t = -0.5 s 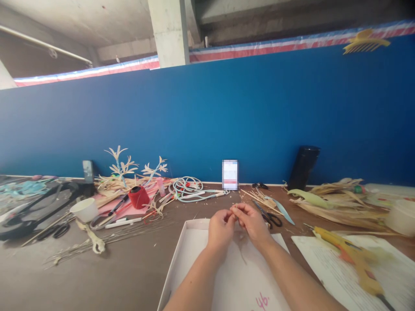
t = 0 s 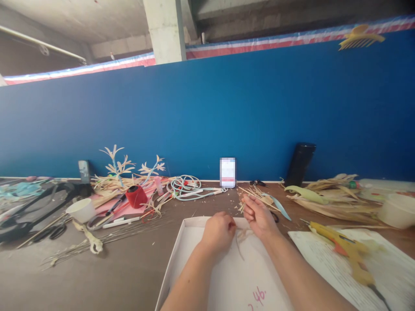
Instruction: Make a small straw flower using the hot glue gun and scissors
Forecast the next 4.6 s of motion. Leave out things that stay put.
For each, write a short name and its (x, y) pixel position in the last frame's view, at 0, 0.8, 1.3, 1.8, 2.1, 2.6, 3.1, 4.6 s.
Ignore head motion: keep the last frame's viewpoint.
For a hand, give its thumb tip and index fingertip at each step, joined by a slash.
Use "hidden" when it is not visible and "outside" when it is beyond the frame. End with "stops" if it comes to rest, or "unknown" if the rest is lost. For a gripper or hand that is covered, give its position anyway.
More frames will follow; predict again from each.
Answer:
small straw flower stem: (243, 204) (241, 204) (233, 210) (233, 210) (229, 212) stops
left hand: (232, 227)/(234, 229) (228, 210)/(228, 212) (227, 208)/(227, 207) (228, 208)/(225, 207) (224, 206)/(222, 206) (222, 208)/(226, 207) (225, 209)/(228, 207) (226, 205)/(228, 208)
right hand: (246, 198)/(246, 196) (243, 199)/(243, 197) (233, 207)/(233, 206) (234, 205)/(234, 208) (231, 207)/(231, 209) (228, 207)/(226, 206) (231, 205)/(229, 204) (225, 211)/(226, 216)

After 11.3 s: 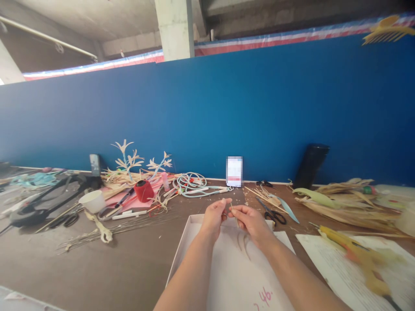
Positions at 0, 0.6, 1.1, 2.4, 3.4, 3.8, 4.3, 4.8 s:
left hand: (227, 199)/(231, 200) (233, 205)/(235, 204) (232, 204)/(234, 203) (225, 197)/(233, 197) (232, 203)/(235, 201) stops

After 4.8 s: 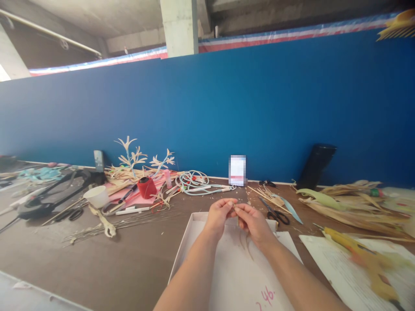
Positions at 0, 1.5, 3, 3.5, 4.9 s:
small straw flower stem: (234, 209) (229, 209) (230, 212) (230, 212) (225, 207)
left hand: (234, 201)/(236, 201) (228, 197)/(229, 201) (232, 200)/(233, 205) (231, 200)/(232, 204) (222, 194)/(223, 197)
right hand: (236, 207)/(233, 209) (233, 208)/(229, 211) (231, 211)/(230, 216) (231, 213)/(231, 218) (234, 206)/(231, 206)

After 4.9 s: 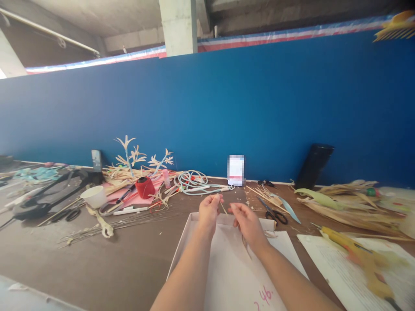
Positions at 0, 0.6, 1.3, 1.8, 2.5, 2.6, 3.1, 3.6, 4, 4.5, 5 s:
small straw flower stem: (224, 207) (229, 211) (227, 211) (230, 206) (232, 207) (232, 207) (232, 205) (235, 206) stops
left hand: (220, 194)/(222, 197) (228, 198)/(229, 201) (229, 198)/(229, 204) (223, 194)/(229, 195) (233, 200)/(233, 199) (233, 201)/(234, 202) (231, 199)/(231, 201) (235, 208)/(238, 208) (239, 210)/(241, 209) (238, 209)/(240, 211) (237, 211)/(240, 214)
right hand: (233, 206)/(230, 206) (231, 207)/(227, 212) (230, 211)/(229, 215) (232, 208)/(231, 212) (232, 206)/(231, 211) (232, 206)/(232, 212) (235, 206)/(235, 204) (237, 204)/(237, 205) stops

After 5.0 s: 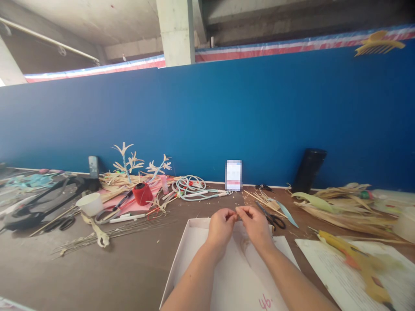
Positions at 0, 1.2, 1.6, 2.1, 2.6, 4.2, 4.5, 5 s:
small straw flower stem: (236, 213) (223, 205) (224, 205) (224, 206) (225, 205) (236, 212) (235, 210) (233, 207)
curved pale straw petal: hidden hidden hidden (246, 241) (243, 218) (244, 213) (244, 212) (239, 206)
left hand: (235, 216)/(238, 219) (222, 207)/(223, 208) (223, 208)/(224, 208) (223, 208)/(225, 209) (223, 207)/(225, 209) (239, 214)/(237, 219) (237, 212)/(236, 217) (235, 209)/(233, 212)
right hand: (238, 207)/(237, 211) (239, 226)/(245, 231) (246, 232)/(253, 240) (254, 240)/(250, 241) (242, 215)/(242, 219) (247, 203)/(242, 206) (246, 201)/(243, 210) (238, 208)/(237, 210)

